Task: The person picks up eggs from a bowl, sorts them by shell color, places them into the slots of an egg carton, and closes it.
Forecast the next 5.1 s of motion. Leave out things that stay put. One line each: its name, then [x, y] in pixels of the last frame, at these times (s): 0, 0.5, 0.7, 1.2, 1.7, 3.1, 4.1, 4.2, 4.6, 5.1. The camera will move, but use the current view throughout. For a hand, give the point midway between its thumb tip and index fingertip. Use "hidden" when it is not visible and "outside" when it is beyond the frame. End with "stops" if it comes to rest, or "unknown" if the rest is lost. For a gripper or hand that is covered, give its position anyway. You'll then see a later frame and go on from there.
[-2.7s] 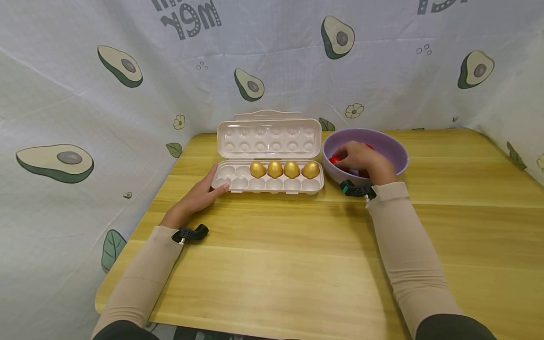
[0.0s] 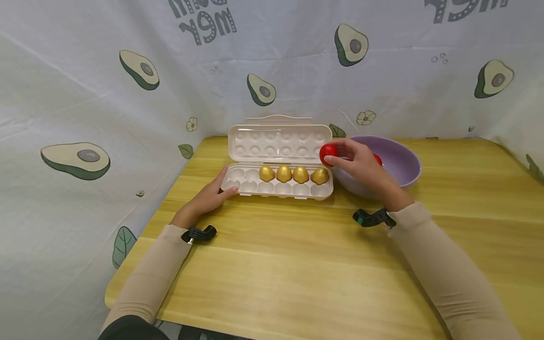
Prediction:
red egg: [329, 154] [325, 161] [323, 164] [321, 173] [321, 175] [319, 182] [320, 187] stops
right hand: [337, 152] [333, 161] [331, 164] [329, 174] [329, 176] [328, 185] [329, 177] stops

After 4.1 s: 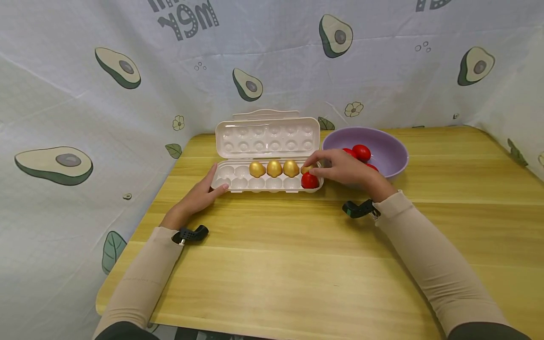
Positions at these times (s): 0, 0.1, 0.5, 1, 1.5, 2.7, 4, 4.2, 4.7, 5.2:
right hand: [319, 171] [320, 169] [319, 168] [319, 168] [324, 159] [356, 140] [379, 157] [380, 160] [378, 166] [376, 171]

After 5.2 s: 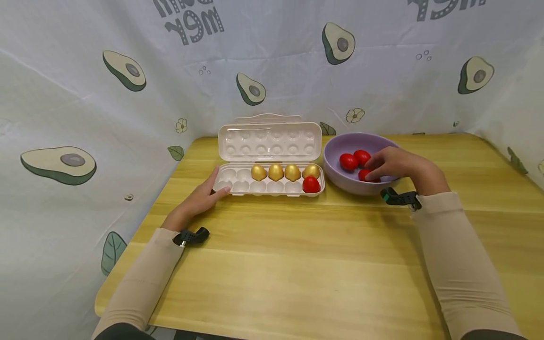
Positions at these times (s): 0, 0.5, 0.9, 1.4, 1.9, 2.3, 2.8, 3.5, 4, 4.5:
red egg: [367, 176] [365, 175] [365, 175] [365, 174] [365, 172] [367, 169] [364, 165] [358, 155] [352, 151] [343, 152]
right hand: [377, 176] [376, 178] [375, 179] [376, 179] [376, 176] [376, 172] [373, 168] [368, 157] [362, 152] [353, 152]

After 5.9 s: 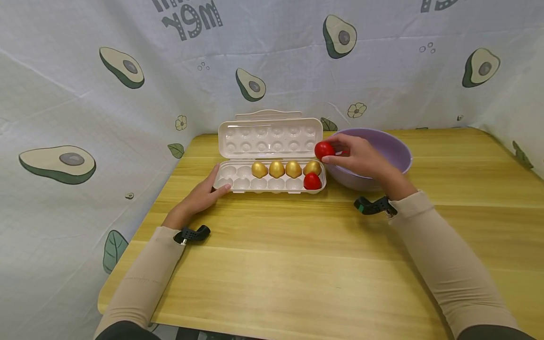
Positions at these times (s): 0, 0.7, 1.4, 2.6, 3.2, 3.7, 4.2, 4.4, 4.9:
red egg: [325, 151] [314, 154] [309, 160] [298, 170] [295, 176] [295, 178] [293, 181] stops
right hand: [333, 153] [323, 155] [317, 161] [305, 171] [303, 178] [303, 179] [304, 180] [305, 179] [313, 167]

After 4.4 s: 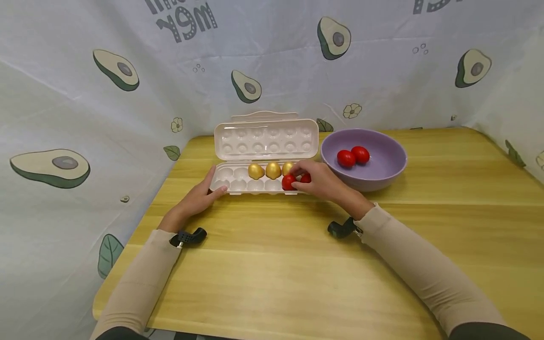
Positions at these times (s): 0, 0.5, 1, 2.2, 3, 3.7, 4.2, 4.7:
right hand: [301, 180] [309, 168] [323, 157] [353, 146] [353, 150] [351, 152] [349, 157] [349, 162]

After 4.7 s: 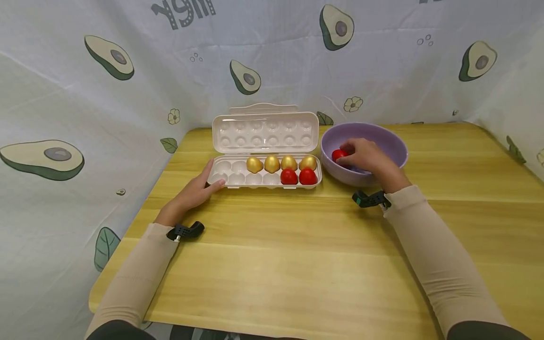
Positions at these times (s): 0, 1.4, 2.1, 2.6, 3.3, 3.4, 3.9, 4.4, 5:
red egg: [340, 157] [341, 159] [341, 156] [341, 154] [340, 153] [340, 152] [339, 151] [339, 147] [337, 140]
right hand: [350, 157] [350, 162] [349, 158] [349, 157] [347, 154] [347, 154] [347, 153] [346, 147] [344, 139]

